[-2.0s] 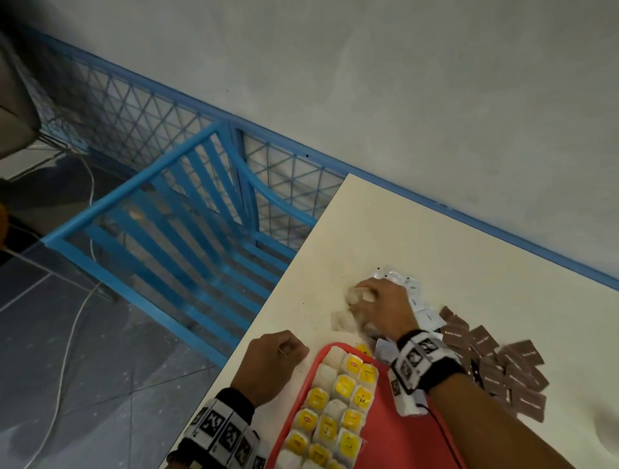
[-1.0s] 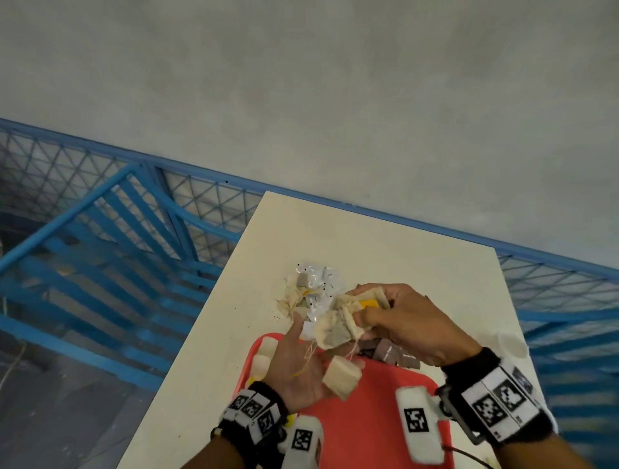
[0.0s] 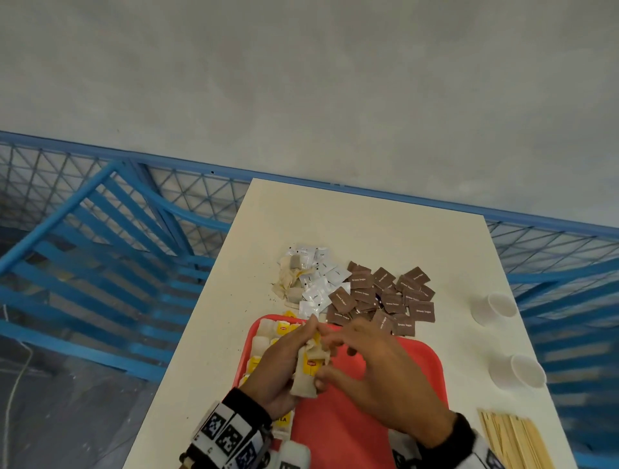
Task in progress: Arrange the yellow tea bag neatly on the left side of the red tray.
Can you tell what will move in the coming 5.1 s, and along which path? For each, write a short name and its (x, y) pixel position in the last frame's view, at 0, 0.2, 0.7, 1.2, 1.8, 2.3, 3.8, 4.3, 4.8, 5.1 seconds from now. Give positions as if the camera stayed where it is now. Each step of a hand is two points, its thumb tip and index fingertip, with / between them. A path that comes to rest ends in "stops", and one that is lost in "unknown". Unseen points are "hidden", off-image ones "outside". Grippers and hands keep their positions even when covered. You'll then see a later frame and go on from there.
bunch of tea bags: (309, 366) (308, 382) (295, 358) (253, 393) (209, 447) (247, 457) (214, 413) (199, 453) (176, 462) (202, 457)
pale tea bag: hidden (326, 342) (373, 332) (287, 400) (274, 458) (272, 447) (263, 452) stops
yellow-tagged tea bag: hidden hidden hidden hidden hidden hidden (238, 399) (226, 435) (225, 466) (228, 464)
left hand: (316, 315)/(333, 334) (322, 329)/(336, 351) (314, 358)/(308, 369) (285, 397)/(283, 403) (234, 449)/(235, 449) (256, 461)/(262, 441) (246, 406)/(237, 418) (227, 451)/(218, 460) (201, 454)/(196, 457) outside/(202, 462)
right hand: (319, 373)/(321, 356) (335, 340)/(341, 356) (377, 326)/(389, 346) (288, 387)/(298, 387) (283, 438)/(275, 443) (273, 427)/(283, 423) (242, 391)/(245, 383) (230, 428)/(237, 431) (236, 448)/(234, 449) (245, 443)/(241, 447)

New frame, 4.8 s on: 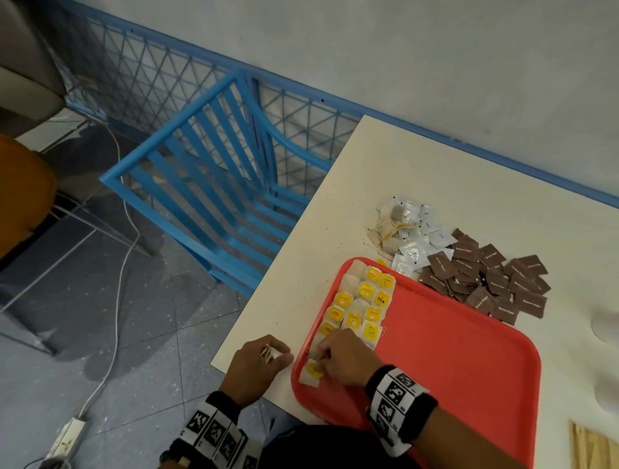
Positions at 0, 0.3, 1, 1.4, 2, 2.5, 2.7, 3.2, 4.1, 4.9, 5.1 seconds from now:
bunch of tea bags: (270, 354) (289, 358) (292, 335) (331, 334) (335, 341) (341, 340) (340, 316) (360, 305) (303, 374) (296, 345) (299, 348)
yellow-tagged tea bag: hidden hidden hidden (345, 342) (350, 345) (377, 334) (419, 307) (400, 307) (330, 383) (333, 385) (342, 385)
left hand: (292, 355)/(288, 356) (318, 378)/(288, 362) (301, 291)/(312, 313) (346, 300)/(369, 309) (350, 308)/(371, 318) (368, 303)/(364, 312) (364, 285)/(371, 291) (391, 320)/(362, 324) (316, 377)/(314, 371) (323, 345)/(315, 355) (306, 307)/(328, 329)
right hand: (320, 362)/(318, 362) (327, 360)/(325, 363) (331, 339)/(334, 337) (330, 361)/(332, 323) (351, 347)/(331, 323) (379, 331)/(371, 327) (414, 304)/(404, 289) (392, 307)/(392, 290) (338, 373)/(333, 374) (336, 397)/(318, 380) (342, 351)/(337, 345)

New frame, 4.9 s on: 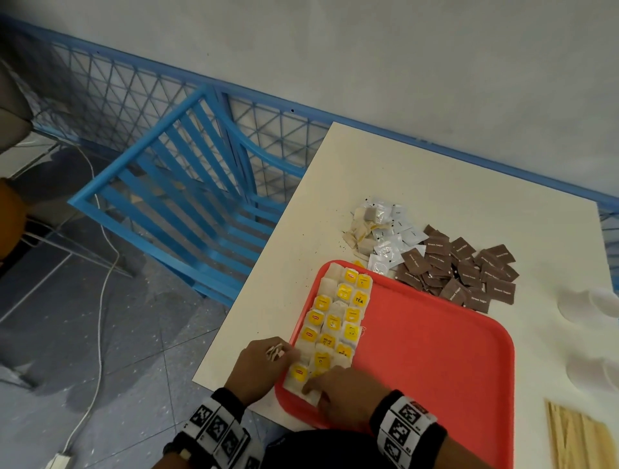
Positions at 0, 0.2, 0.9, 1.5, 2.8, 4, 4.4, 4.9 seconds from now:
bunch of tea bags: (276, 352) (277, 355) (323, 347) (325, 344) (334, 293) (301, 402) (305, 347) (338, 348)
yellow-tagged tea bag: hidden hidden (326, 334) (328, 331) (368, 295) (331, 394) stops
left hand: (301, 349)/(295, 361) (281, 313)/(305, 333) (320, 290)/(351, 342) (318, 286)/(346, 339) (376, 298)/(360, 311) (304, 404)/(314, 391) (330, 341)/(336, 360) (372, 358)/(377, 359)
right hand: (318, 401)/(300, 386) (319, 354)/(314, 348) (328, 328)/(331, 327) (327, 338)/(331, 329) (385, 293)/(388, 275) (338, 378)/(334, 380) (340, 337)/(343, 334) (365, 311)/(369, 317)

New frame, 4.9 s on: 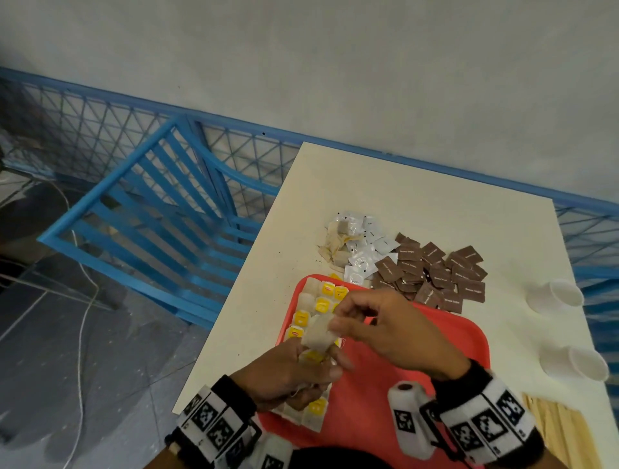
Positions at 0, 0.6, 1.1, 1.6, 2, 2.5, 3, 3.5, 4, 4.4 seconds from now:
bunch of tea bags: (309, 362) (306, 345) (279, 331) hidden hidden hidden (300, 300) (347, 307) (348, 271) (321, 267)
pale tea bag: (320, 333) (333, 339) (328, 283) (312, 281) stops
yellow-tagged tea bag: hidden hidden hidden hidden hidden hidden hidden (368, 264) (399, 249) (363, 242)
left hand: (341, 368)/(347, 369) (341, 344)/(334, 356) (303, 331)/(301, 328) (300, 308)/(295, 307) (299, 305)/(294, 299) (305, 304)/(306, 290) (276, 254)/(330, 268) (373, 280)/(372, 318) (390, 267)/(388, 259) (359, 261)/(360, 264)
right hand: (329, 322)/(334, 329) (333, 335)/(341, 335) (329, 282)/(334, 284) (315, 281)/(319, 280) (310, 285)/(316, 280) (322, 275)/(311, 279) (333, 257)/(325, 258) (369, 281)/(379, 284) (392, 263)/(398, 261) (366, 254)/(366, 251)

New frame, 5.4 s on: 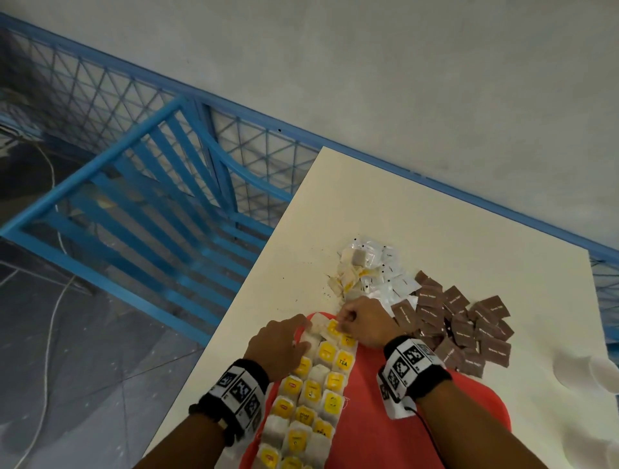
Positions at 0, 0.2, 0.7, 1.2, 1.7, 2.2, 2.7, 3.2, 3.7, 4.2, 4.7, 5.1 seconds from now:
bunch of tea bags: hidden hidden hidden (331, 387) (376, 452) (391, 459) (363, 415) (377, 357) (355, 341) (305, 366) (310, 352) (315, 358)
pale tea bag: hidden hidden hidden hidden hidden (461, 461) (475, 382) (431, 361) (399, 340) (358, 343) (351, 337) (355, 336)
left hand: (309, 340)/(310, 328) (321, 344)/(325, 325) (323, 348)/(328, 328) (314, 305)/(377, 344) (384, 354)/(443, 427) (455, 447)/(443, 441) (411, 401)/(410, 404) (435, 367)/(424, 372) (411, 344)/(405, 357) (326, 369)/(320, 370) (324, 358)/(323, 355) (331, 351)/(332, 331)
right hand: (338, 328)/(340, 327) (339, 327)/(338, 325) (342, 327)/(336, 327) (369, 365)/(372, 363) (403, 468)/(409, 464) (444, 427)/(445, 412) (489, 392)/(473, 385) (458, 358)/(447, 351) (403, 336)/(406, 338) (359, 341)/(365, 343) (352, 330)/(358, 330) (352, 355)/(342, 352)

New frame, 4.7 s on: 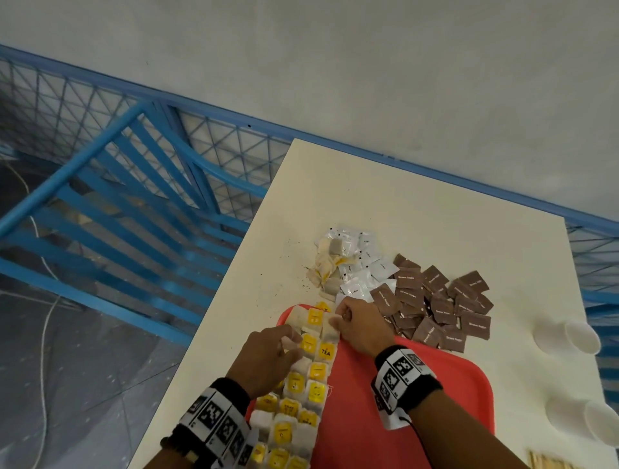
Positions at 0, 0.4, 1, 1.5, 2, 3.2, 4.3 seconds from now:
bunch of tea bags: (288, 344) (293, 349) (300, 358) (333, 412) (328, 408) (241, 390) hidden
pale tea bag: hidden hidden hidden hidden (386, 411) (312, 335) (289, 324)
left hand: (302, 349)/(301, 346) (311, 342)/(313, 322) (305, 303)/(330, 330) (348, 342)/(373, 375) (379, 384)/(384, 413) (271, 382)/(273, 382) (285, 353)/(283, 344)
right hand: (332, 319)/(338, 318) (333, 343)/(324, 341) (340, 330)/(332, 332) (337, 452)/(336, 428) (401, 411)/(395, 418) (301, 337)/(305, 341) (292, 326)/(296, 326)

